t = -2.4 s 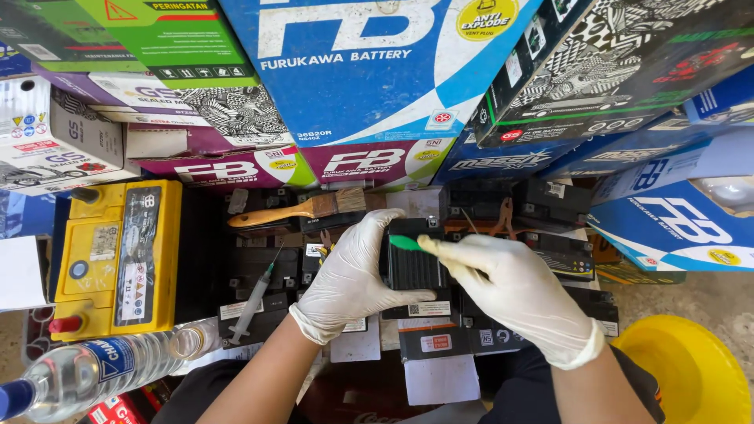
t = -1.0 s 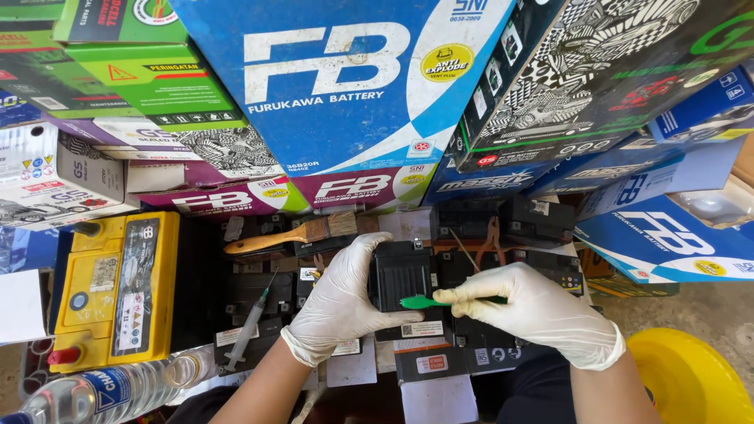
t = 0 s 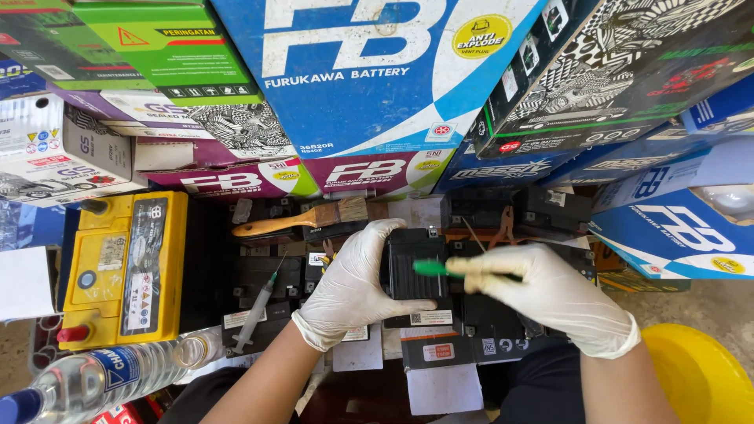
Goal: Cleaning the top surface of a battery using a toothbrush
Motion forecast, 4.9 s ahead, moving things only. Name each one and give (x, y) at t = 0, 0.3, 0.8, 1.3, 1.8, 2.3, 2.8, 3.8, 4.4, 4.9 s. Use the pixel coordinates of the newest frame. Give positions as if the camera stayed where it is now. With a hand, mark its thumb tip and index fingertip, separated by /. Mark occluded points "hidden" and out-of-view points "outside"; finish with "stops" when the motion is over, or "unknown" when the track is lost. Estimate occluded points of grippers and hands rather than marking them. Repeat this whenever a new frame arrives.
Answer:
green toothbrush: (459, 271) (467, 252) (465, 254) (466, 252) (467, 252) (467, 266) (459, 288) (437, 281) (435, 255) (436, 276)
right hand: (470, 284)/(449, 263) (475, 265)/(459, 241) (474, 265)/(457, 244) (479, 265)/(459, 241) (477, 263)/(458, 242) (484, 271)/(454, 257) (472, 298)/(447, 277) (448, 291)/(423, 274) (450, 267)/(426, 242) (450, 287)/(425, 266)

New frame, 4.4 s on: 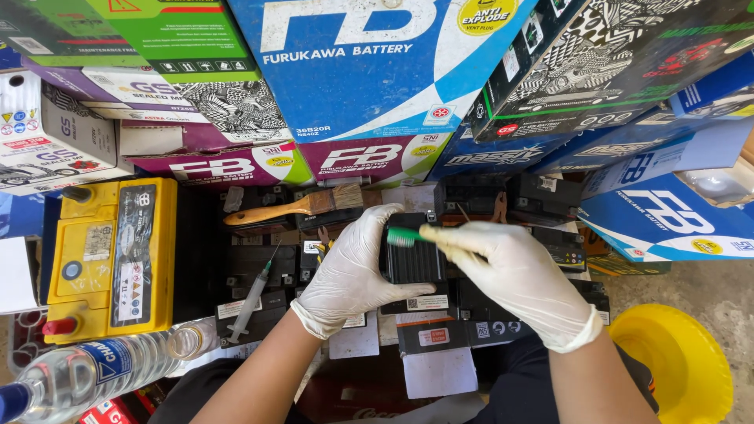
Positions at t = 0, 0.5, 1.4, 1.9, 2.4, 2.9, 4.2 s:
green toothbrush: (432, 240) (434, 261) (435, 242) (429, 239) (431, 229) (451, 253) (467, 241)
right hand: (447, 252)/(424, 228) (447, 272)/(422, 251) (449, 253)/(428, 231) (440, 250)/(421, 229) (443, 241)/(424, 216) (467, 261)/(439, 244) (481, 250)/(461, 232)

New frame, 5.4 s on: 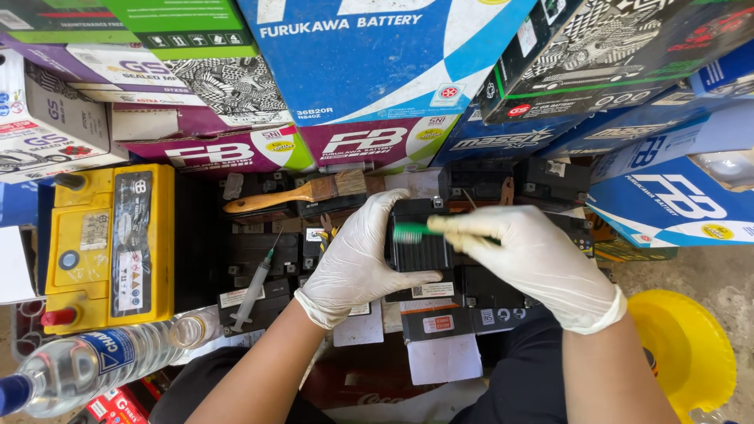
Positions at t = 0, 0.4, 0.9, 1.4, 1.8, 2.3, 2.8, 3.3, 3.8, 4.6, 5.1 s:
green toothbrush: (439, 232) (436, 224) (441, 260) (441, 254) (441, 250) (446, 205) (463, 211) (464, 221) (459, 233) (431, 225) (431, 225)
right hand: (453, 241)/(432, 223) (448, 234)/(430, 214) (455, 269)/(431, 254) (454, 263)/(431, 246) (454, 259)/(431, 244) (456, 216)/(441, 192) (473, 224)/(457, 199) (477, 235)/(461, 211) (473, 245)/(454, 222) (443, 233)/(425, 217) (445, 233)/(430, 215)

